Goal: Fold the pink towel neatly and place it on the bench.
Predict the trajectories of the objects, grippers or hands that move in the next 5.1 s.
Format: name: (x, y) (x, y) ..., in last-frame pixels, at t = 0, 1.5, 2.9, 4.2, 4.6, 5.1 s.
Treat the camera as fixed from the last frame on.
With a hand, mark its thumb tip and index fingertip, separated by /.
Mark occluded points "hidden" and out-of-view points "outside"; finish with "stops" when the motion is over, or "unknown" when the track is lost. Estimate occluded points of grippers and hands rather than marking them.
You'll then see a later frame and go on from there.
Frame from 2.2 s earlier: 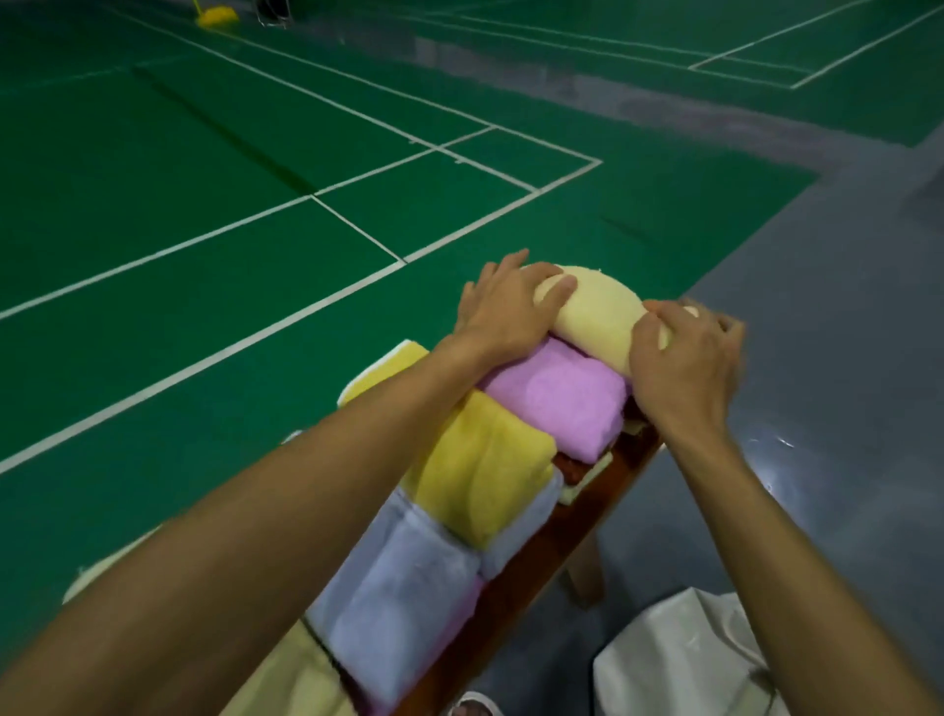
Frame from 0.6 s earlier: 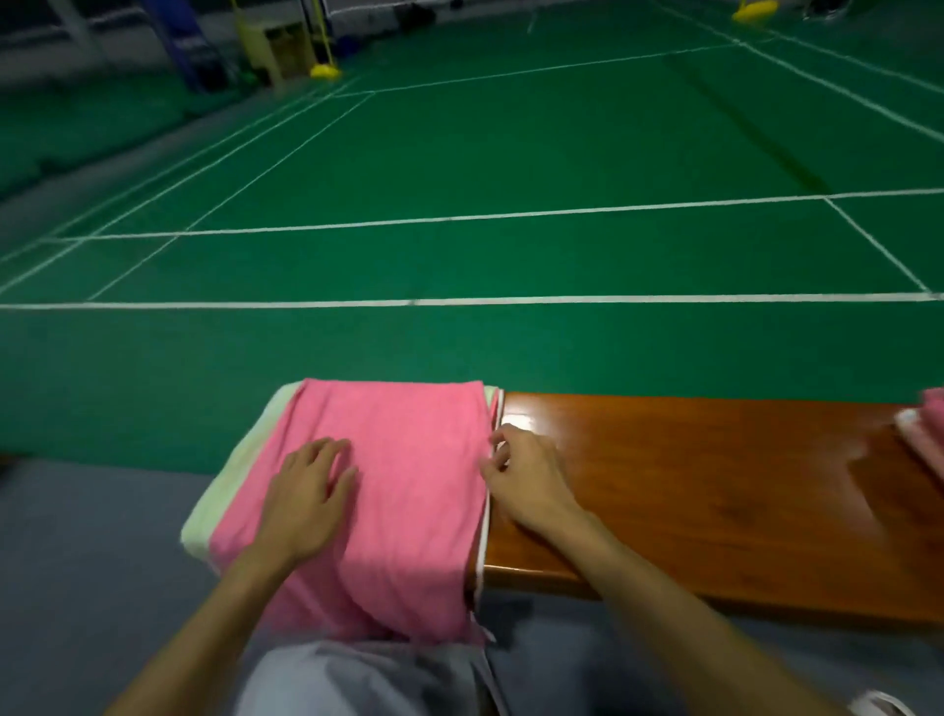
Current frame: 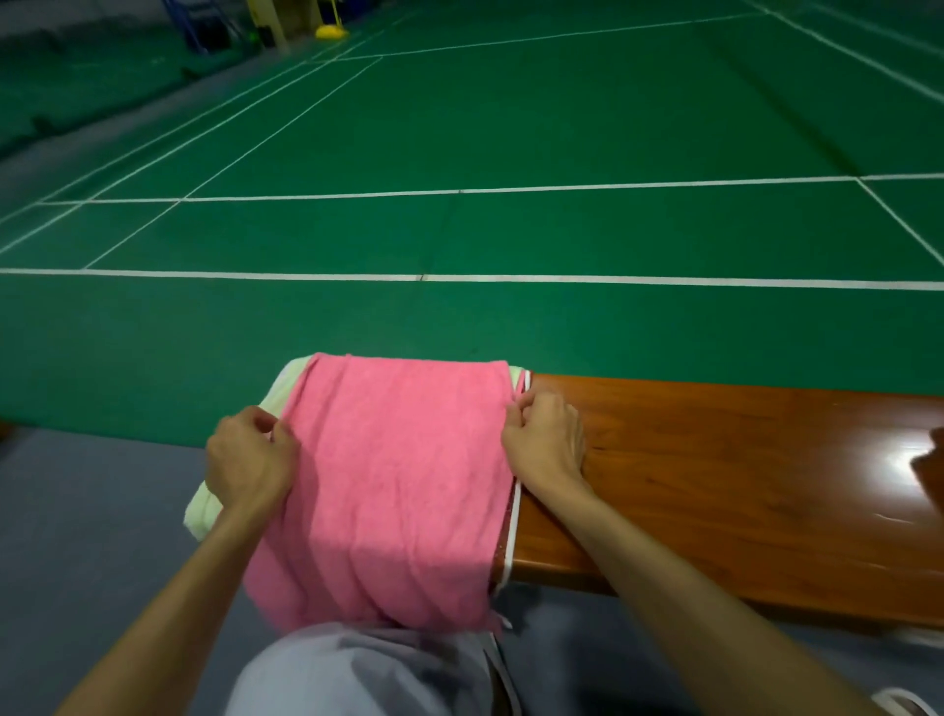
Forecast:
pink towel: (395, 480) (707, 506) (758, 516) (750, 459) (743, 505) (717, 501)
left hand: (277, 426)/(278, 431) (647, 466)/(613, 407) (595, 445)/(601, 412) (589, 491)/(580, 487) (617, 553)/(614, 551) (668, 460)/(642, 405)
right hand: (518, 404)/(518, 413) (770, 471)/(769, 411) outside/(936, 447) outside outside (788, 474)/(779, 416)

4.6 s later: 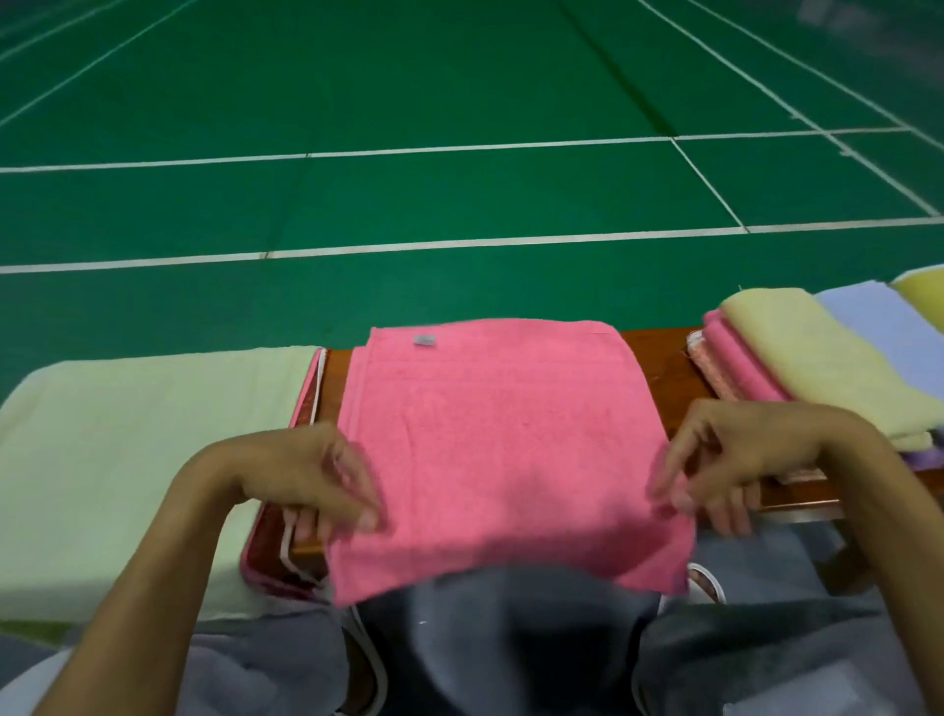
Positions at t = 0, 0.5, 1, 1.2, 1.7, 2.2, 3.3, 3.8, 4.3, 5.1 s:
pink towel: (506, 450) (502, 449) (506, 447) (510, 448) (508, 449) (509, 466) (524, 382) (512, 430) (514, 428) (511, 435)
left hand: (376, 523)/(382, 520) (449, 419)/(432, 368) (417, 410)/(389, 362) (399, 408)/(357, 387) (401, 420)/(382, 410) (358, 407)/(363, 371) (369, 424)/(374, 391) (395, 394)/(363, 431) (395, 391)/(369, 358) (405, 393)/(389, 395)
right hand: (673, 503)/(656, 501) (549, 414)/(552, 361) (598, 390)/(634, 342) (618, 388)/(666, 373) (614, 403)/(630, 387) (657, 394)/(633, 363) (685, 391)/(662, 361) (614, 383)/(651, 373) (611, 393)/(643, 383) (616, 390)/(629, 378)

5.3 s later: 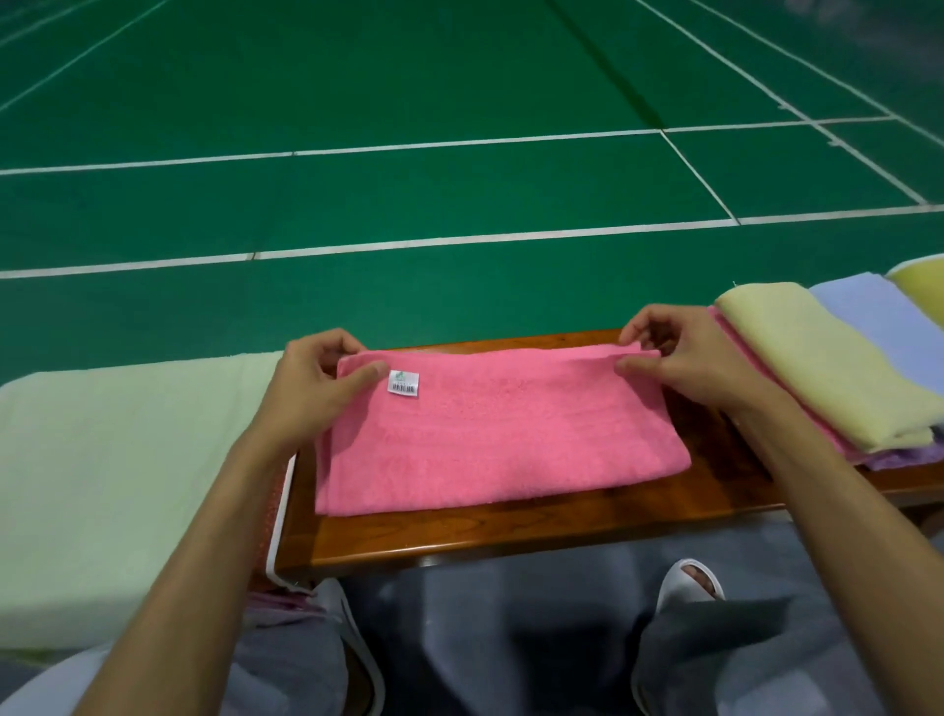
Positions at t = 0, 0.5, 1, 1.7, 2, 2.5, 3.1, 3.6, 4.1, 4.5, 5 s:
pink towel: (501, 428) (500, 421) (504, 421) (537, 415) (482, 426) (454, 431) (466, 424) (465, 415) (488, 459) (484, 425) (486, 427)
left hand: (388, 362)/(372, 369) (487, 419)/(473, 363) (427, 408)/(390, 357) (505, 355)/(499, 342) (461, 413)/(454, 372) (426, 387)/(383, 349) (432, 425)/(416, 367) (475, 496)/(473, 422) (444, 521)/(456, 502) (419, 400)/(430, 414) (452, 389)/(410, 354)
right hand: (616, 368)/(623, 348) (522, 417)/(518, 360) (603, 376)/(650, 365) (604, 349)/(621, 259) (517, 362)/(524, 274) (473, 408)/(479, 349) (514, 415)/(511, 359) (500, 526)/(501, 415) (583, 504)/(563, 489) (522, 378)/(534, 375) (510, 369)/(521, 337)

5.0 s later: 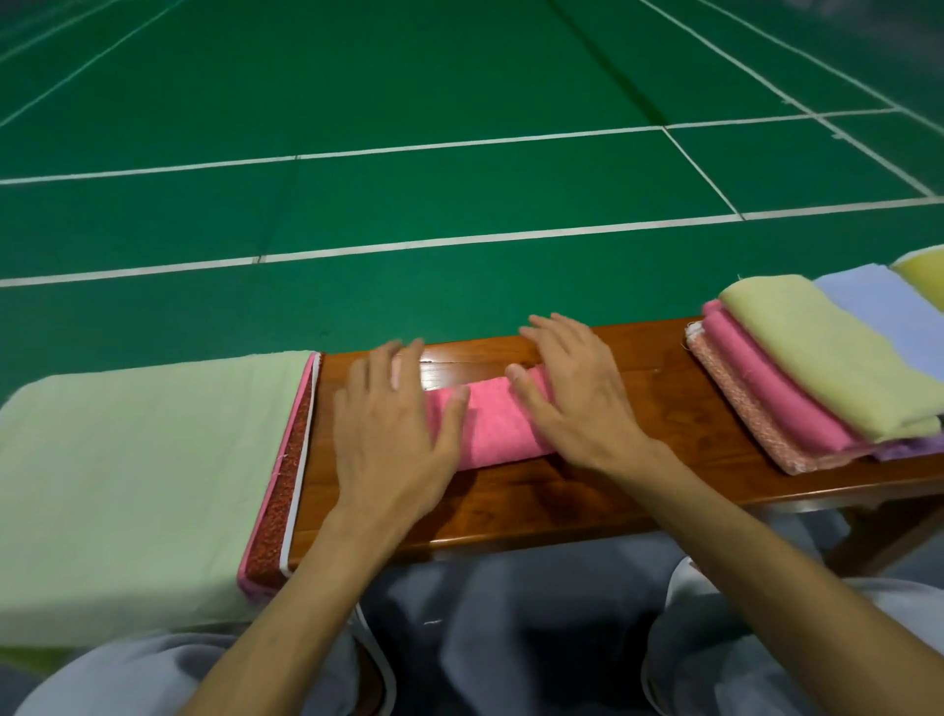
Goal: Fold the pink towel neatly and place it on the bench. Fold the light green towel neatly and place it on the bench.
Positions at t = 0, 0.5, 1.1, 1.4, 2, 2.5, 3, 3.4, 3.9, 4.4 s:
pink towel: (493, 422) (488, 429) (489, 424) (507, 397) (931, 261) outside outside outside hidden hidden
light green towel: (142, 487) (142, 487) (142, 487) (142, 487) (142, 487) (142, 487) (142, 487) (142, 487) (142, 487) (150, 518)
left hand: (459, 386)/(417, 352) (442, 428)/(426, 391) (466, 413)/(410, 439) (479, 399)/(461, 394) (836, 230)/(809, 179) outside outside outside (187, 444)/(170, 409) outside
right hand: (516, 365)/(526, 334) (538, 402)/(529, 361) (525, 391)/(565, 420) (540, 382)/(569, 382) outside outside outside outside (418, 429)/(409, 389) (266, 426)/(296, 436)

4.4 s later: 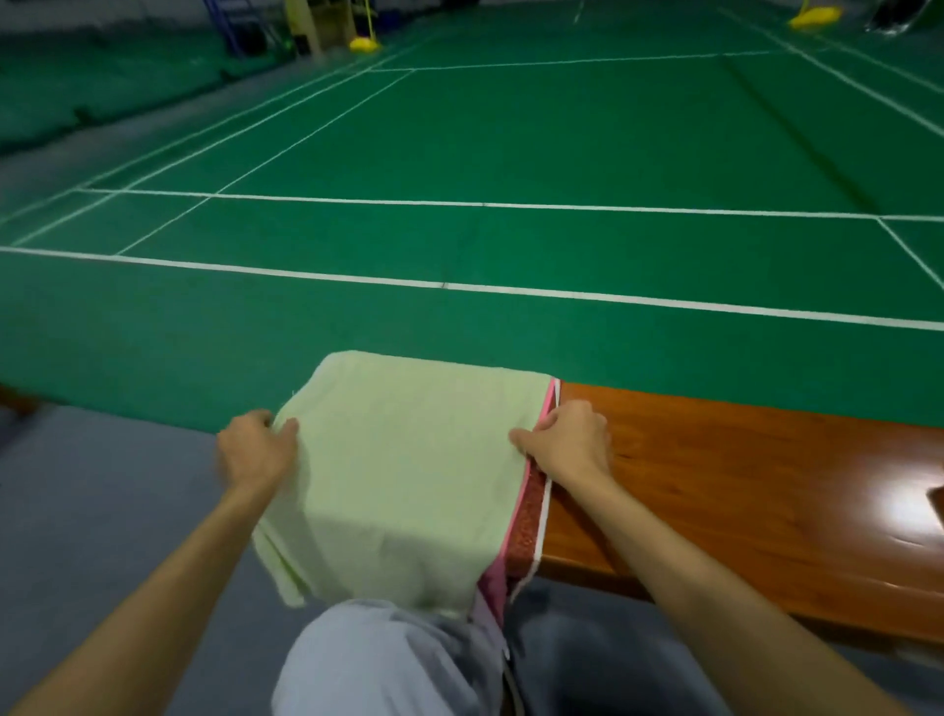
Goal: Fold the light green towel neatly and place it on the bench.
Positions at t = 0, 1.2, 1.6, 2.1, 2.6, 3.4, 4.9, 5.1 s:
light green towel: (401, 480) (569, 487) (734, 516) (747, 532) (735, 532) (752, 530) (788, 412) (821, 340)
left hand: (293, 424)/(280, 438) (495, 378)/(504, 392) (605, 453)/(611, 454) (665, 428)/(632, 394) (647, 430)/(596, 384) (639, 452)/(628, 451) (637, 329)/(629, 323) (626, 343)/(620, 333)
right hand: (517, 430)/(538, 446) (710, 403)/(694, 375) (879, 451)/(853, 435) (860, 458)/(897, 431) (849, 480)/(862, 432) (900, 484)/(923, 489) outside outside

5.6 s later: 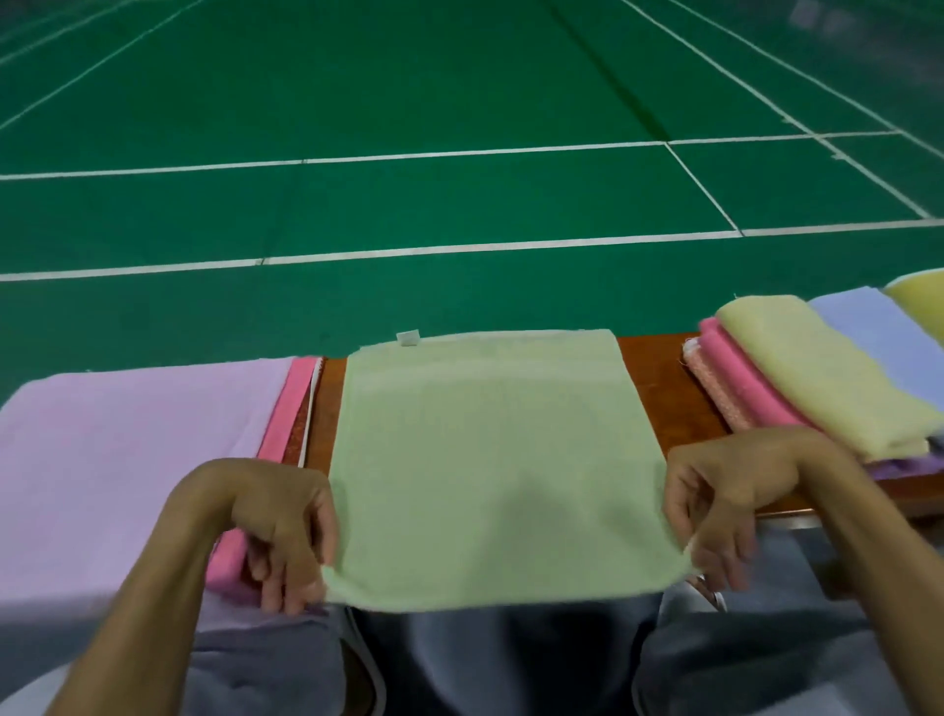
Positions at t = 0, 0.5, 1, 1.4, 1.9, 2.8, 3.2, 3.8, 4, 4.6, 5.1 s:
light green towel: (499, 469) (494, 456) (499, 459) (496, 459) (501, 458) (520, 381) (507, 410) (501, 433) (500, 433) (509, 427) (507, 425)
left hand: (312, 598)/(317, 590) (468, 427)/(462, 375) (404, 422)/(374, 375) (393, 413)/(361, 384) (381, 409)/(362, 418) (341, 312)/(342, 322) (361, 480)/(363, 445) (383, 411)/(359, 412) (385, 402)/(356, 399) (392, 377)/(350, 344) (454, 422)/(409, 364)
right hand: (695, 559)/(691, 560) (514, 431)/(513, 377) (585, 399)/(600, 354) (593, 390)/(613, 359) (611, 392)/(623, 391) (683, 288)/(673, 269) (681, 452)/(643, 397) (611, 411)/(623, 400) (606, 382)/(625, 369) (633, 363)/(671, 325) (602, 393)/(618, 350)

